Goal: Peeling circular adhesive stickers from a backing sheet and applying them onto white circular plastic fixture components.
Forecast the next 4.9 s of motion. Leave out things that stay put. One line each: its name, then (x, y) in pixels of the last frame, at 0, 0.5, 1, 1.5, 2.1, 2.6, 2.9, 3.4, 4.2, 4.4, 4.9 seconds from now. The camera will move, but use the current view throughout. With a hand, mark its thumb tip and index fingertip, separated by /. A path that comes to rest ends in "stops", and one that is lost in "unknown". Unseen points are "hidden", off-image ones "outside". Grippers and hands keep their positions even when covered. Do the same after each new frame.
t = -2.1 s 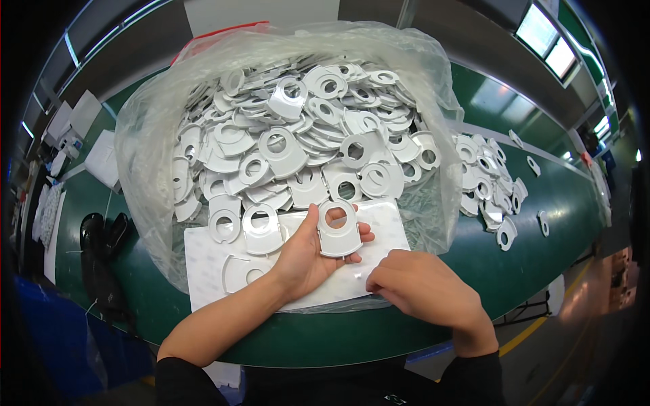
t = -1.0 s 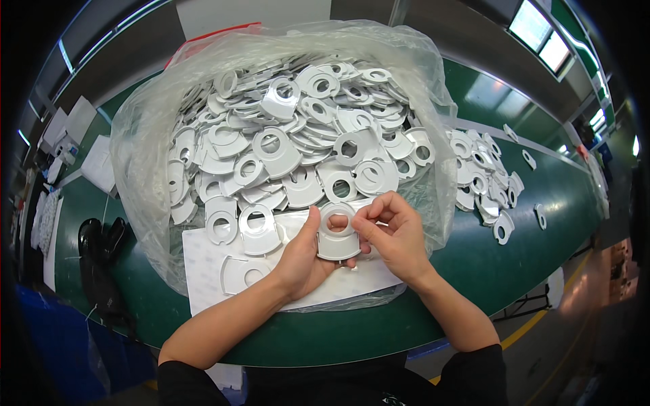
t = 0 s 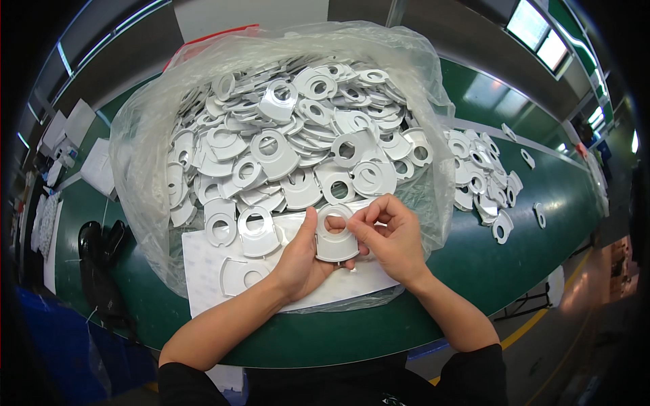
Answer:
white plastic plate with round hole: (336, 233) (335, 234) (339, 238) (343, 240) (344, 247) (347, 248) (342, 246) (367, 214) hidden hidden hidden
white plastic plate with round hole: (258, 231) (258, 231) (258, 231) (258, 231) (258, 231) (258, 231) (258, 231) (258, 231) (272, 226) (298, 208) (315, 220)
left hand: (309, 207)/(356, 225) (339, 228)/(348, 229) (343, 235)/(356, 232) (326, 245)/(359, 231) (316, 217)/(367, 241) (314, 212)/(367, 240) (312, 209)/(363, 242) (319, 200)/(352, 208) (276, 240)/(260, 203) (309, 232)/(294, 189) (282, 191)/(320, 204)
right hand: (353, 224)/(366, 221) (358, 231)/(364, 222) (358, 224)/(352, 215) (363, 222)/(359, 221) (357, 223)/(367, 234) (349, 240)/(379, 229) (365, 235)/(373, 232) (393, 190)/(393, 201) (361, 263)/(362, 244) (359, 255)/(361, 235) (363, 234)/(366, 212)

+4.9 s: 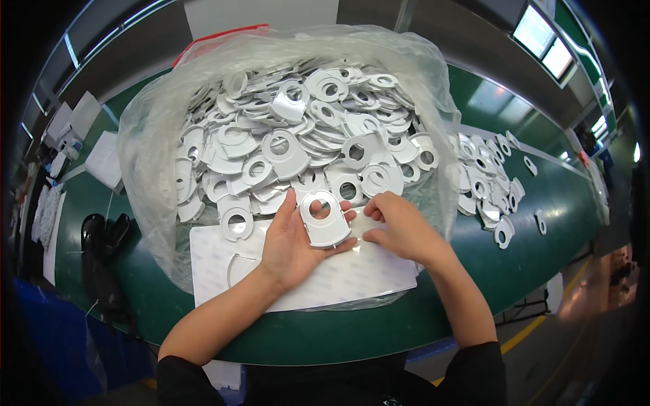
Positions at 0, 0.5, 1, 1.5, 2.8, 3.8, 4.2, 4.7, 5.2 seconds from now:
white plastic plate with round hole: (324, 219) (322, 220) (331, 225) (331, 228) (330, 228) (340, 239) (343, 240) (338, 238) (466, 141)
clear ring sticker: hidden hidden (362, 215) (332, 217) (329, 216) (341, 227) hidden hidden hidden
left hand: (291, 189)/(328, 203) (294, 198)/(331, 206) (300, 200)/(344, 215) (304, 200)/(351, 220) (327, 214)/(345, 223) (335, 220)/(358, 228) (297, 205)/(352, 231) (300, 196)/(350, 233) (294, 287)/(304, 225)
right hand: (368, 234)/(372, 213) (371, 236)/(374, 228) (379, 213)/(378, 215) (350, 218)/(350, 222) (345, 220)/(347, 222) (352, 216)/(358, 222) (338, 232)/(371, 226) (356, 220)/(363, 222) (478, 162)/(471, 161)

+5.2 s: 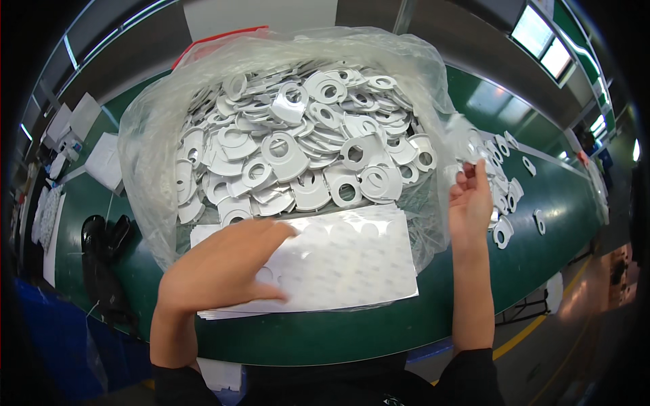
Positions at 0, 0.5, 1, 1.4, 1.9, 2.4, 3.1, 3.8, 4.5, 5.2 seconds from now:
white plastic plate with round hole: (259, 274) (266, 269) (326, 226) (316, 220) (326, 226) (327, 227) (326, 226) (326, 226) (337, 236) (337, 236)
left hand: (293, 290)/(302, 227) (264, 279)/(268, 244) (300, 202)/(341, 201) (291, 199)/(335, 200) (296, 202)/(345, 215) (297, 203)/(346, 220) unknown
right hand: (475, 163)/(468, 161) (354, 260)/(351, 242) (351, 269)/(356, 249) (350, 274)/(357, 266) (359, 221)/(359, 222) (347, 217)/(347, 220) (345, 218)/(347, 220) (344, 219)/(351, 205) (348, 212)/(357, 222) (355, 227)/(366, 222)

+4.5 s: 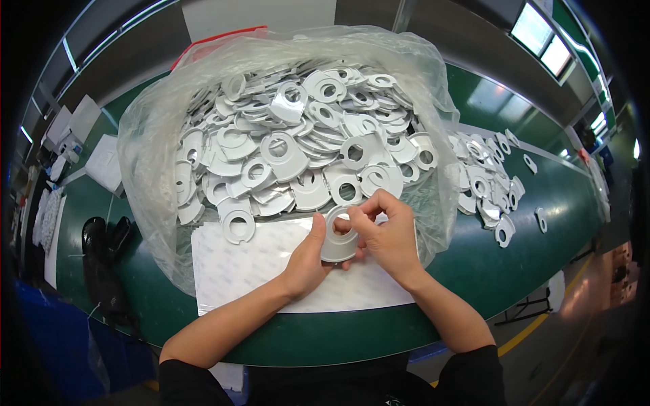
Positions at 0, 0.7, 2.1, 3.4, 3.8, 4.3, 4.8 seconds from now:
white plastic plate with round hole: (237, 220) (237, 220) (304, 203) (328, 229) stops
clear ring sticker: hidden hidden hidden (360, 228) (331, 221) stops
left hand: (314, 211)/(359, 229) (313, 208)/(356, 232) (296, 213)/(286, 212) (297, 201)/(345, 216) (300, 201)/(349, 223) stops
right hand: (351, 211)/(360, 221) (358, 226)/(370, 221) (364, 293)/(362, 280) (373, 242)/(375, 240) (349, 223)/(351, 225) stops

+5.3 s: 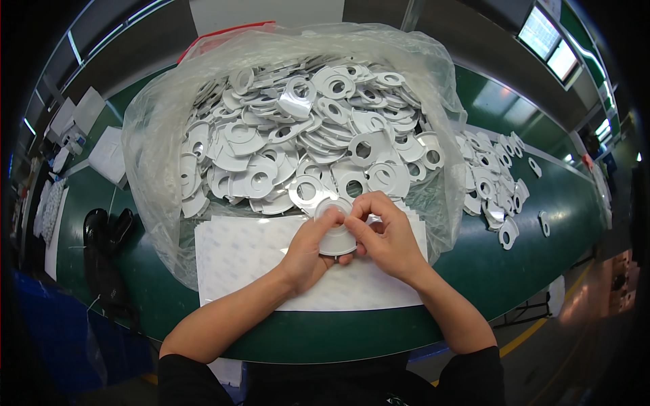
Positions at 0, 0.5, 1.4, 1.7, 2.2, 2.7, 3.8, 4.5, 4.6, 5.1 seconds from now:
white plastic plate with round hole: (335, 227) (335, 228) (349, 241) (346, 240) (343, 242) hidden hidden hidden hidden hidden
white plastic plate with round hole: (310, 194) (310, 194) (310, 194) (310, 194) (310, 194) (324, 198) (323, 214) (326, 213) (330, 213) (333, 221)
clear ring sticker: hidden hidden hidden hidden hidden hidden hidden (350, 262) (365, 249) (335, 211)
left hand: (323, 203)/(352, 222) (342, 217)/(352, 226) (309, 198)/(371, 231) (305, 194)/(357, 234) (310, 196)/(358, 236) (311, 198)/(320, 178) (342, 222)/(327, 176) (298, 191)/(341, 193) (300, 191)/(343, 195) (306, 194)/(351, 212)
right hand: (350, 221)/(354, 222) (363, 213)/(363, 206) (350, 222)/(374, 228) (349, 238)/(378, 226) (361, 220)/(369, 223) (488, 165)/(479, 162) (374, 244)/(380, 226) (375, 262)/(385, 253) (382, 250)/(394, 233) (354, 215)/(367, 210)

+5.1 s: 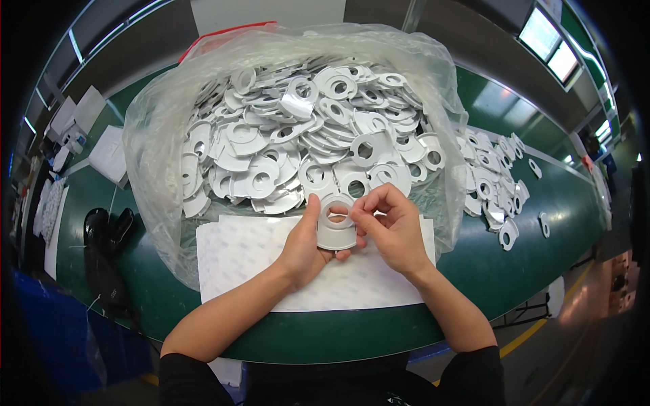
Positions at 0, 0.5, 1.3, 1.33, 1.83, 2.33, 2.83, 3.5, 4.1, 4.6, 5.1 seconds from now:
white plastic plate with round hole: (336, 221) (337, 222) (336, 223) (336, 223) (338, 225) (345, 229) (347, 240) (343, 241) (343, 230) (349, 234) (348, 233)
left hand: (308, 194)/(353, 213) (311, 193)/(354, 214) (340, 214)/(351, 216) (341, 215)/(351, 216) (341, 218)/(350, 213) (351, 225)/(358, 219) (318, 199)/(367, 230) (309, 191)/(356, 233) (315, 194)/(364, 222) (327, 203)/(367, 233) (325, 202)/(363, 224)
right hand: (356, 216)/(369, 211) (355, 215)/(369, 211) (354, 217)/(361, 213) (354, 218)/(360, 213) (371, 212)/(366, 195) (365, 210)/(361, 210) (352, 218)/(377, 225) (363, 229)/(376, 227) (354, 214)/(354, 217) (356, 213)/(354, 219) (342, 227)/(347, 219)

